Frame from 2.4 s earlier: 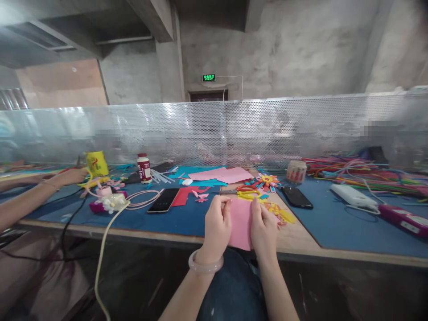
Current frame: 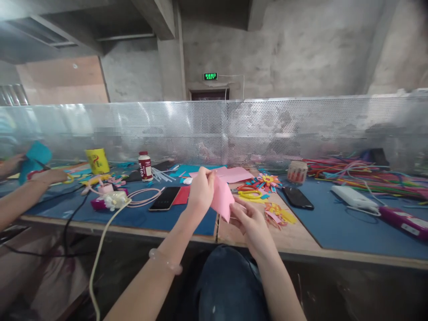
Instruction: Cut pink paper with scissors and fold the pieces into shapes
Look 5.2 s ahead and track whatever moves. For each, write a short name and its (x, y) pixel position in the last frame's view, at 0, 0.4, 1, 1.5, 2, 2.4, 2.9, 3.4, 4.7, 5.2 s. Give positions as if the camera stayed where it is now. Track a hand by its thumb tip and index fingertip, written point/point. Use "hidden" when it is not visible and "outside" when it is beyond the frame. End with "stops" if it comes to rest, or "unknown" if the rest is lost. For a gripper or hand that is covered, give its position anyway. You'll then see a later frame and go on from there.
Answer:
pink paper sheet: (222, 197) (228, 201) (230, 204) (231, 219) (227, 219) (230, 210) (223, 207) (230, 203) (215, 192) (216, 192)
left hand: (214, 172)/(214, 177) (222, 188)/(219, 187) (219, 203)/(219, 204) (222, 211)/(220, 213) (218, 205)/(216, 212) (220, 205)/(220, 209) (223, 212)/(221, 212) (217, 203)/(217, 197) (205, 195)/(205, 192) (205, 195)/(205, 192)
right hand: (236, 204)/(233, 197) (236, 203)/(236, 199) (238, 208)/(236, 203) (237, 205)/(234, 207) (232, 210)/(228, 209) (239, 206)/(238, 204) (220, 221)/(232, 192) (241, 207)/(239, 209) (245, 185)/(246, 186) unknown

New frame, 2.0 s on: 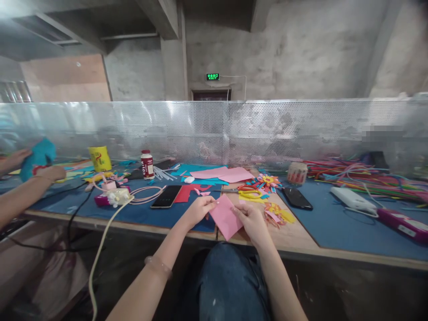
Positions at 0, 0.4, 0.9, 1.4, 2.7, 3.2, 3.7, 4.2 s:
pink paper sheet: (226, 217) (230, 208) (223, 205) (230, 201) (216, 190) (216, 191) (216, 194) (212, 193)
yellow and red scissors: (248, 192) (248, 192) (248, 192) (248, 192) (247, 190) (248, 182) (250, 171) (244, 162)
left hand: (218, 203)/(216, 210) (220, 203)/(220, 207) (223, 210)/(220, 210) (217, 201)/(217, 195) (205, 193)/(205, 191) (205, 193)/(205, 190) (205, 194)/(206, 191) (203, 193)/(202, 191)
right hand: (231, 208)/(228, 207) (239, 204)/(237, 202) (220, 218)/(232, 191) (240, 205)/(238, 207) (244, 185)/(246, 186) unknown

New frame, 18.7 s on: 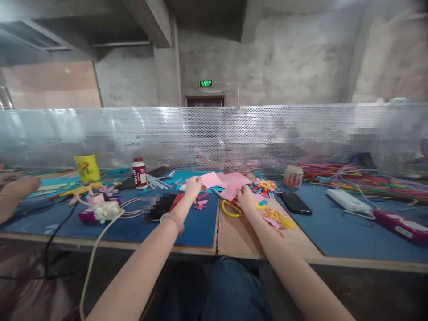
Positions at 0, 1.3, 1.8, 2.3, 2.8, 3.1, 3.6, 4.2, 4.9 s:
pink paper sheet: (210, 179) (206, 192) (206, 192) (206, 192) hidden hidden hidden hidden hidden
pink paper piece: (233, 186) (222, 191) (222, 191) (220, 195) (221, 194) (224, 191) stops
left hand: (204, 175)/(205, 178) (204, 200)/(204, 205) (207, 212)/(206, 209) (201, 198)/(202, 204) unknown
right hand: (240, 190)/(240, 188) (230, 191)/(229, 191) (230, 195)/(229, 194) (229, 194)/(224, 190) (232, 194)/(223, 187) (234, 190)/(228, 183) (231, 188)/(228, 187) (229, 190)/(227, 187) (227, 194)/(226, 190)

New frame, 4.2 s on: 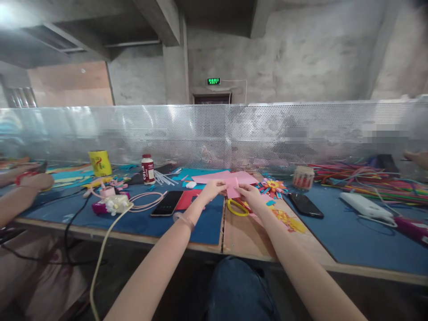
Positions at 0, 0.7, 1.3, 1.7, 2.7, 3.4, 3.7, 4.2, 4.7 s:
left hand: (232, 186)/(232, 187) (232, 191)/(231, 190) (232, 191)/(232, 189) (232, 191)/(232, 190) (229, 191)/(230, 189) (229, 193)/(231, 189) (228, 192)/(231, 188) (231, 194)/(231, 192) (229, 196)/(231, 194)
right hand: (235, 188)/(234, 186) (233, 192)/(233, 189) (232, 191)/(233, 189) (232, 191)/(233, 190) (230, 197)/(230, 195) stops

